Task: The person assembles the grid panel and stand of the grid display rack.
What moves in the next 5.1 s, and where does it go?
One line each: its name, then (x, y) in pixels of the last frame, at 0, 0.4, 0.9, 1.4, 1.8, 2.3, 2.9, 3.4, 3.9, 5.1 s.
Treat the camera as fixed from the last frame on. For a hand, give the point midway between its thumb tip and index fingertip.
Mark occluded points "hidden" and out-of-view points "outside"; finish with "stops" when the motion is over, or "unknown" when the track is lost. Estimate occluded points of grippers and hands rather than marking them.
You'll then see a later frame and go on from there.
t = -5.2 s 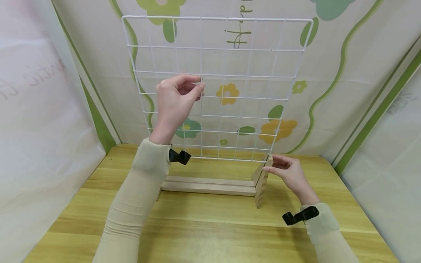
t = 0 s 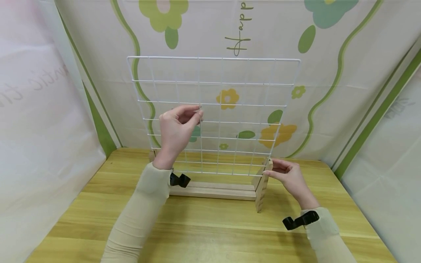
white wire grid panel: (210, 127) (211, 129) (211, 133) (211, 138) (211, 140) (211, 144) (211, 146) stops
left hand: (201, 109) (201, 112) (202, 116) (203, 122) (203, 126) (203, 130) (203, 134) (202, 136) stops

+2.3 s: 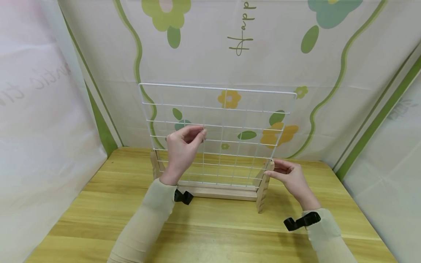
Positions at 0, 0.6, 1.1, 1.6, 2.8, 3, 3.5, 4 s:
left hand: (205, 130) (205, 133) (203, 135) (205, 136) (206, 137) (206, 138) (171, 133) (144, 129)

